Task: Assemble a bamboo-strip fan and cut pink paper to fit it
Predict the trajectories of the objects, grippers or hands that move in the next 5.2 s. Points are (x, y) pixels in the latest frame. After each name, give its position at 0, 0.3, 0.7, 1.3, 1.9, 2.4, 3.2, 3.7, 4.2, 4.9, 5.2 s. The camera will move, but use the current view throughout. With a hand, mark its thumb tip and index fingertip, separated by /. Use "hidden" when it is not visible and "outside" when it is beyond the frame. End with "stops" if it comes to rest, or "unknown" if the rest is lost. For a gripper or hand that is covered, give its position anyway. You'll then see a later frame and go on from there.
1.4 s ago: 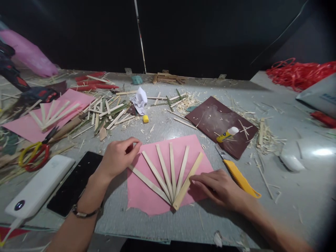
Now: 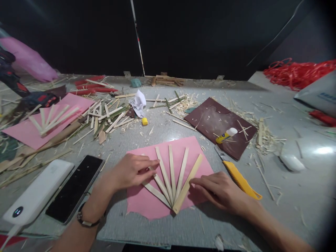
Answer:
left hand: (157, 171)/(159, 166) (154, 165)/(157, 165) (147, 154)/(147, 159) (140, 146)/(136, 152) (141, 147)/(138, 155) (143, 147)/(139, 156) (140, 150)/(136, 158) (139, 148)/(135, 152) (167, 194)/(172, 187) (180, 208)/(190, 189) (183, 214)/(190, 190)
right hand: (198, 188)/(190, 186) (199, 188)/(190, 186) (200, 187)/(193, 189) (200, 188)/(202, 195) (200, 187)/(203, 195) (199, 187)/(203, 196) outside unknown

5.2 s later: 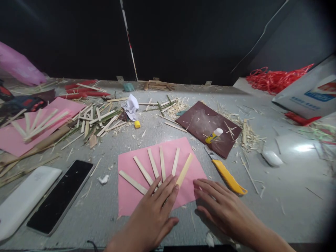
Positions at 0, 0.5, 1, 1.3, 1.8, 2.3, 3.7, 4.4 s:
yellow utility knife: (227, 176) (227, 176) (227, 176) (227, 176) (227, 176) (222, 168) (216, 192) (220, 180)
left hand: (175, 214)/(182, 189) (174, 218)/(181, 188) (173, 218)/(181, 189) (173, 218)/(181, 189) (174, 218)/(181, 189) (173, 217)/(180, 189) (173, 207)/(181, 187) (179, 217)/(180, 185)
right hand: (201, 204)/(194, 193) (200, 195)/(193, 192) (199, 184)/(196, 187) (199, 185)/(197, 188) (200, 184)/(197, 187) (214, 165)/(216, 159) (212, 195)/(199, 180) (213, 179)/(203, 176)

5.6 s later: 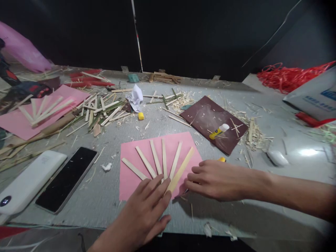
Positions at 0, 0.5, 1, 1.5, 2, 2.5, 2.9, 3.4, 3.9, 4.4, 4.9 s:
yellow utility knife: (205, 176) (195, 170) (190, 167) (190, 165) (188, 166) (187, 166) (187, 165) (188, 164) (190, 160) (193, 157) (195, 152)
left hand: (168, 211)/(172, 195) (167, 222)/(174, 192) (168, 223)/(173, 193) (167, 221)/(172, 193) (166, 217)/(172, 194) (166, 215)/(172, 194) (165, 217)/(171, 194) (166, 219)/(171, 195) (167, 218)/(171, 195) (172, 223)/(175, 189) (174, 218)/(175, 188)
right hand: (193, 188)/(194, 189) (185, 186)/(185, 183) (182, 188)/(183, 182) (183, 181)/(183, 179) (184, 182)/(181, 178) (182, 181)/(181, 180) (181, 183)/(181, 180) (182, 177)/(181, 178) (185, 172)/(183, 173) (188, 168)/(185, 170) (191, 162)/(186, 165)

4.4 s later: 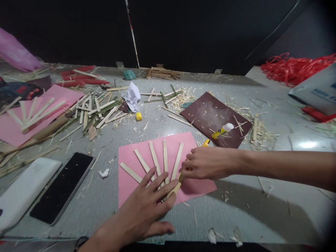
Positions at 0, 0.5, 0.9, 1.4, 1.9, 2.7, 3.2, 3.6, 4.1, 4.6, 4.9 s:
yellow utility knife: (195, 160) (197, 155) (197, 154) (213, 159) (234, 194) (215, 201) (220, 189) (231, 203) (232, 191) (209, 166) (205, 162)
left hand: (175, 231)/(177, 194) (177, 227)/(177, 194) (176, 227)/(176, 194) (170, 206)/(177, 194) (169, 204)/(178, 194) (169, 204)/(179, 194) (169, 203)/(179, 193) (171, 205)/(178, 193) (171, 208)/(178, 193) (170, 209)/(177, 194) (171, 212)/(176, 195)
right hand: (190, 172)/(187, 173) (193, 165)/(188, 168) (193, 164)/(190, 166) (203, 167)/(204, 173) (221, 168)/(217, 178) (199, 203)/(185, 199) (216, 185)/(196, 177) (231, 193)/(202, 181) (223, 189)/(210, 185) (198, 177)/(197, 178) (195, 172)/(194, 174)

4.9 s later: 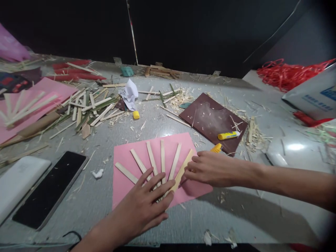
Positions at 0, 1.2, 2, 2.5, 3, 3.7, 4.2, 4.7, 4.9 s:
yellow utility knife: (202, 163) (202, 153) (206, 149) (201, 149) (201, 146) (203, 141) (203, 137) (204, 133) (204, 133)
right hand: (192, 174)/(191, 175) (195, 165)/(193, 168) (199, 160)/(199, 163) (194, 162)/(191, 164) (197, 157)/(194, 161) (200, 150)/(196, 155) (201, 146)/(197, 150) (202, 142)/(202, 147) (202, 141)/(202, 147)

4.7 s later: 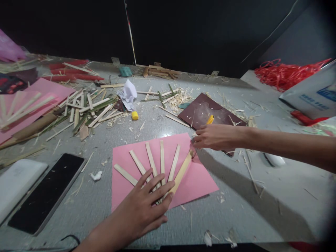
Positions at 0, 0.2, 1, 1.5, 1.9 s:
yellow utility knife: (204, 134) (203, 133) (207, 128) (219, 139) (234, 199)
left hand: (167, 216)/(172, 200) (167, 215)/(172, 199) (167, 215)/(172, 199) (172, 225)/(174, 198) outside/(185, 227)
right hand: (202, 142)/(201, 147) (201, 141)/(202, 147) (202, 138)/(204, 142) (212, 143)/(215, 143) (234, 208)/(217, 190)

